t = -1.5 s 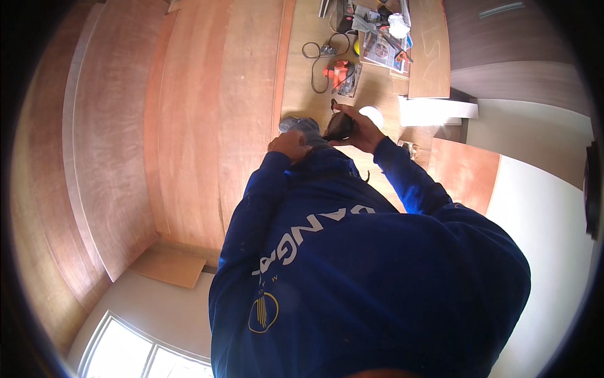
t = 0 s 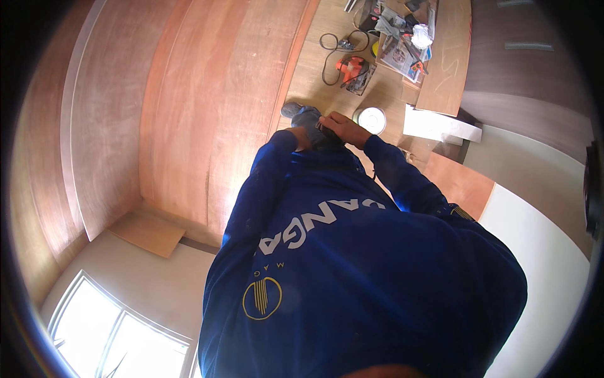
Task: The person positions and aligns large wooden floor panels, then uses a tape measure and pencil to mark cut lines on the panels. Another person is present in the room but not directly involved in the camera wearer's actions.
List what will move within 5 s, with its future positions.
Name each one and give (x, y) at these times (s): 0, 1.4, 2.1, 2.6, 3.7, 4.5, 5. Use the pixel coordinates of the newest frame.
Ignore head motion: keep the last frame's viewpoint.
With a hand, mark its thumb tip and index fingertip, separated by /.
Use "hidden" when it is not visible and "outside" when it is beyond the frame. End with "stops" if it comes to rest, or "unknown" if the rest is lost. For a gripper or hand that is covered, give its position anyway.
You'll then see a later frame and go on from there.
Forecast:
narrow plywood panel: (245, 106) (245, 106) (245, 106) (245, 106) (260, 52) stops
black tape measure: (329, 134) hidden (358, 127) (358, 127) hidden hidden hidden
left hand: (313, 153)/(304, 145) (304, 142)/(301, 140) (292, 157)/(293, 162) (267, 202)/(271, 203) (230, 78)/(221, 80) (229, 75)/(222, 77) (228, 67)/(225, 69)
right hand: (322, 119)/(323, 127) (309, 128)/(310, 127) (346, 116)/(347, 126) (321, 68)/(330, 74) (288, 71)/(290, 74) stops

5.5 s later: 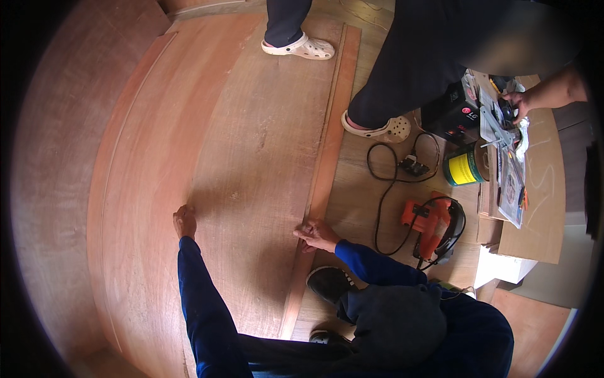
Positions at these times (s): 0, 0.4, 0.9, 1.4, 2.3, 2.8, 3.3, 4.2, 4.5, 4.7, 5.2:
narrow plywood panel: (246, 217) (251, 211) (246, 218) (246, 217) (246, 215) (249, 219) (247, 230) (237, 313) (239, 297) (234, 297) (146, 214)
left hand: (191, 207)/(189, 207) (191, 209)/(190, 207) (191, 209)/(188, 207) (190, 209)/(187, 207) (193, 209)/(189, 207) (196, 207)/(191, 209) (199, 208)/(194, 199) (270, 363)/(282, 357) (280, 355)/(293, 352) (276, 359)/(286, 355) (164, 306)/(171, 305)
right hand: (295, 233)/(303, 235) (293, 235)/(301, 233) (295, 234)/(301, 233) (295, 233)/(301, 234) (297, 233)/(303, 235) (300, 234)/(301, 236) (301, 232)/(301, 231) (327, 184)/(333, 182) (325, 185)/(333, 182) (324, 188)/(334, 183) (200, 145)/(208, 141)

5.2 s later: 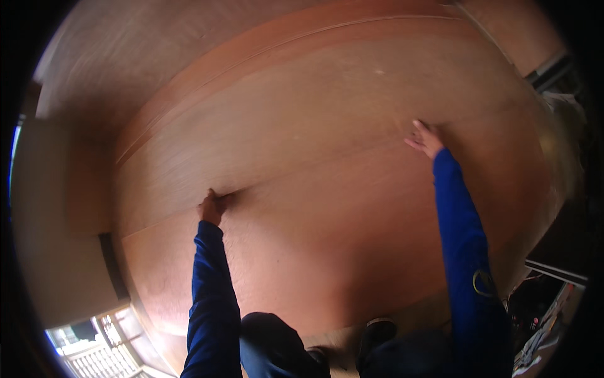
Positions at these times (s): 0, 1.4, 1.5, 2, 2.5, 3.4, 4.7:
narrow plywood panel: (302, 106) (283, 94) (283, 94) (293, 96) (294, 91) (329, 94) (372, 75)
left hand: (212, 189)/(218, 194) (215, 185)/(207, 183) (218, 153)/(210, 148) (248, 75)/(243, 71) (248, 75)/(242, 72) (248, 73)/(242, 75) (315, 49)/(311, 52)
right hand: (415, 120)/(416, 122) (362, 101)/(370, 94) (346, 77)/(355, 69) (307, 50)/(307, 40) (308, 51)/(309, 42) (310, 50)/(315, 41) (372, 127)/(365, 140)

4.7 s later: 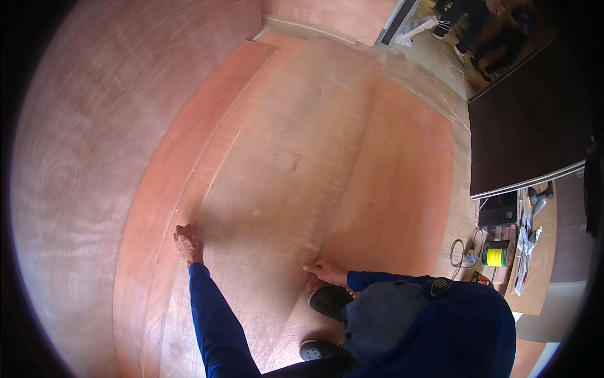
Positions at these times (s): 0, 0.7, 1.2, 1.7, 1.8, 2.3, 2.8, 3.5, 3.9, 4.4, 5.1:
narrow plywood panel: (264, 217) (270, 223) (265, 232) (230, 314) (231, 316) outside outside outside outside outside hidden
large wide plywood sheet: (85, 142) (85, 142) (85, 142) (85, 142) (85, 142) (85, 142) (85, 142) (85, 142) (85, 142) (63, 225) (180, 244)
left hand: (194, 224)/(192, 227) (196, 224)/(192, 228) (202, 236)/(200, 234) (187, 286)/(184, 288) (189, 288)/(184, 288) outside unknown
right hand: (305, 267)/(308, 278) (315, 250)/(316, 255) (321, 249)/(321, 255) (341, 213)/(337, 216) (342, 211)/(338, 216) (399, 221)/(401, 216) (524, 260)/(529, 248) (429, 310)/(454, 281) unknown

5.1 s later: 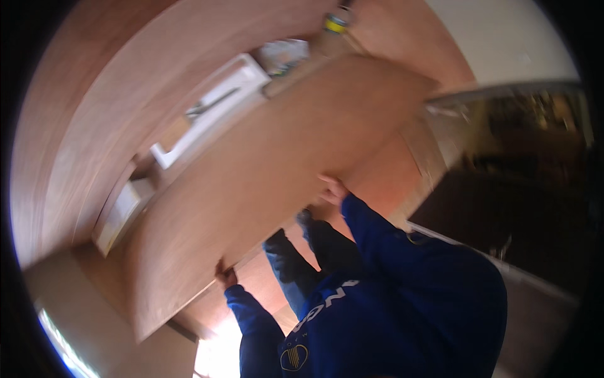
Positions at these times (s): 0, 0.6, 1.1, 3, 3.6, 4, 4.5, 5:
large wide plywood sheet: (264, 170) (283, 178) (297, 199) (284, 185) stops
left hand: (216, 263)/(218, 257) (255, 286)/(255, 280) (286, 292)/(287, 287) (317, 312)/(315, 310) (339, 331)/(337, 331) (373, 302)/(369, 305) (426, 255)/(421, 260) (449, 197)/(444, 205)
right hand: (319, 178)/(315, 177) (351, 215)/(346, 213) (361, 234)/(356, 233) (375, 281)/(376, 282) (399, 286)/(398, 287) (440, 249)/(437, 252) (466, 218)/(462, 221) (470, 198)/(469, 201)

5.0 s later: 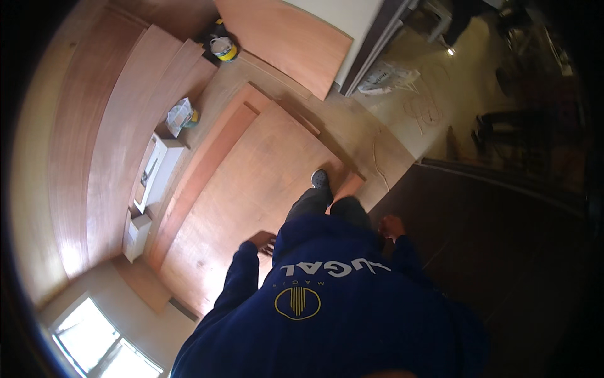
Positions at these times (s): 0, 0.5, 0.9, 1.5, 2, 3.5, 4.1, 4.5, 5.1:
large wide plywood sheet: (243, 203) (243, 203) (243, 203) (243, 203) (281, 178) (266, 191) stops
left hand: (277, 235)/(279, 242) (308, 200)/(310, 197) (378, 200)/(376, 200) (370, 191)/(372, 191) (347, 193)/(353, 190) (353, 185)/(356, 179) (357, 182)/(359, 175) (355, 184)/(357, 176) (352, 186)/(355, 179)
right hand: (384, 219)/(381, 224) (394, 113)/(395, 117) (350, 75)/(356, 80) (296, 102)/(300, 98) (270, 108)/(265, 100) (275, 105)/(271, 98) (283, 110)/(289, 106) (285, 108)/(293, 106) (281, 116)/(290, 112)

